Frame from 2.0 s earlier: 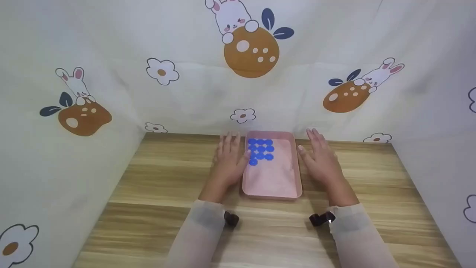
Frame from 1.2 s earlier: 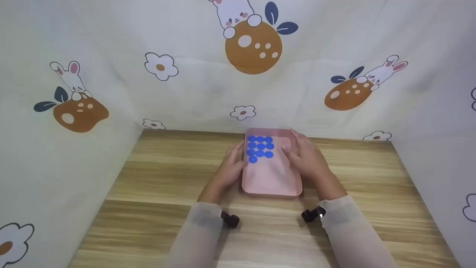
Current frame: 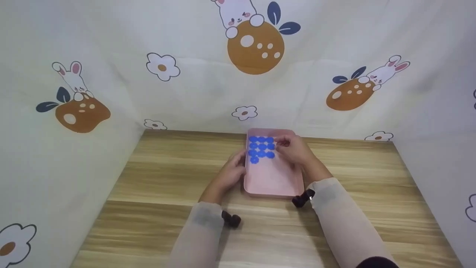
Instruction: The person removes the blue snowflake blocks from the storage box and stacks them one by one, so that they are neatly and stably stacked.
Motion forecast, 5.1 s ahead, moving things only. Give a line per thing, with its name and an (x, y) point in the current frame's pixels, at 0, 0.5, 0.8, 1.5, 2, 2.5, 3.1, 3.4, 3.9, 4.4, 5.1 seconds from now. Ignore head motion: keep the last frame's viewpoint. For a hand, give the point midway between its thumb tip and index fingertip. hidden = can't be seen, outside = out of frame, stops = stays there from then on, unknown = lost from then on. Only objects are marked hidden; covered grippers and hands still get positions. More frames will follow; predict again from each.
blue snowflake block: (270, 155) (270, 155) (270, 155) (270, 155) (270, 155) (269, 155) (268, 156) (269, 156) (268, 154) (284, 140) (311, 147)
right hand: (274, 146) (269, 146) (266, 145) (268, 156) (268, 158) (268, 158) (267, 159) (268, 159) (267, 152) (284, 139) (311, 146)

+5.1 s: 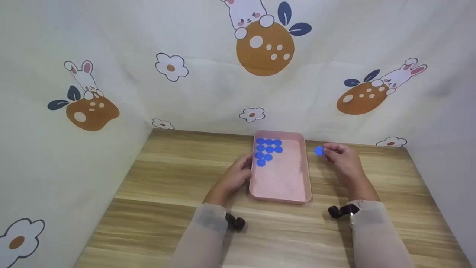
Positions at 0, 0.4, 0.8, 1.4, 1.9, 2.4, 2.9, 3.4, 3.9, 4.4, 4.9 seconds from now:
blue snowflake block: (319, 151) (326, 157) (325, 159) stops
right hand: (320, 150) (326, 155) (326, 158) (326, 159) (327, 158) (325, 153) (304, 144) (283, 137) (275, 141) (274, 148) (274, 150)

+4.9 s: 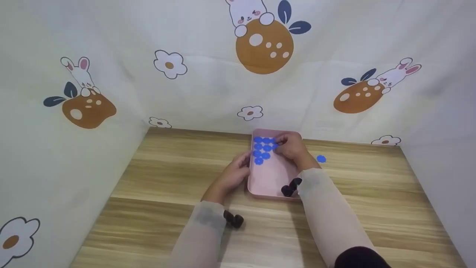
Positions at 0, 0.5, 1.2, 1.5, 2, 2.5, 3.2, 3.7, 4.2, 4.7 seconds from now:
blue snowflake block: (275, 147) (274, 147) (273, 143) (273, 139) (286, 137) (314, 144) (322, 157) stops
right hand: (272, 148) (271, 149) (273, 139) (274, 136) (288, 134) (315, 143) (325, 154) stops

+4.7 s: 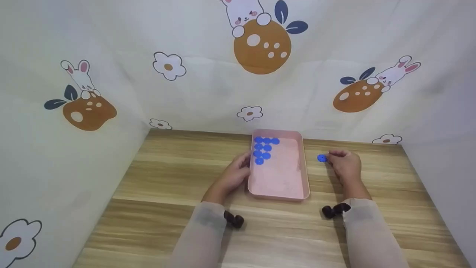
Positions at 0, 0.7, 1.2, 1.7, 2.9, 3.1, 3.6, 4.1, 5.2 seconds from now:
blue snowflake block: (275, 141) (275, 141) (275, 141) (275, 141) (274, 140) (274, 140) (275, 141) (275, 141) (276, 128)
right hand: (325, 156) (315, 145) (287, 138) (276, 139) (272, 142) (273, 143) (274, 144) (274, 143) (276, 129)

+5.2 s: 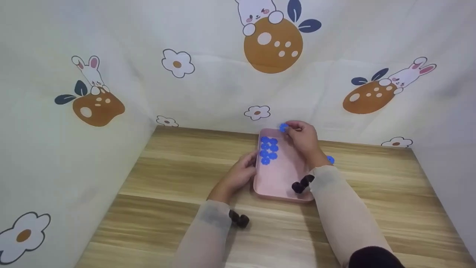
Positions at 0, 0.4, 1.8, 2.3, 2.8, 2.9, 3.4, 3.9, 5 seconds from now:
blue snowflake block: (283, 128) (296, 126) (330, 157) stops
right hand: (283, 129) (297, 127) (332, 158) (332, 159) (333, 158) (333, 158) (322, 150) (294, 141) (271, 151)

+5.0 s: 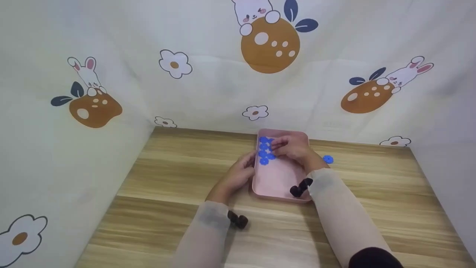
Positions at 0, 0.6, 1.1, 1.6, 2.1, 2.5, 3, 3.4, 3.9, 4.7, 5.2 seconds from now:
blue snowflake block: (271, 156) (271, 156) (271, 156) (273, 155) (273, 155) (274, 154) (280, 143) (305, 144) (324, 152) (329, 158) (329, 158)
right hand: (269, 152) (269, 156) (269, 157) (269, 156) (269, 154) (271, 148) (281, 138) (304, 140) (326, 147) (331, 154) (331, 155)

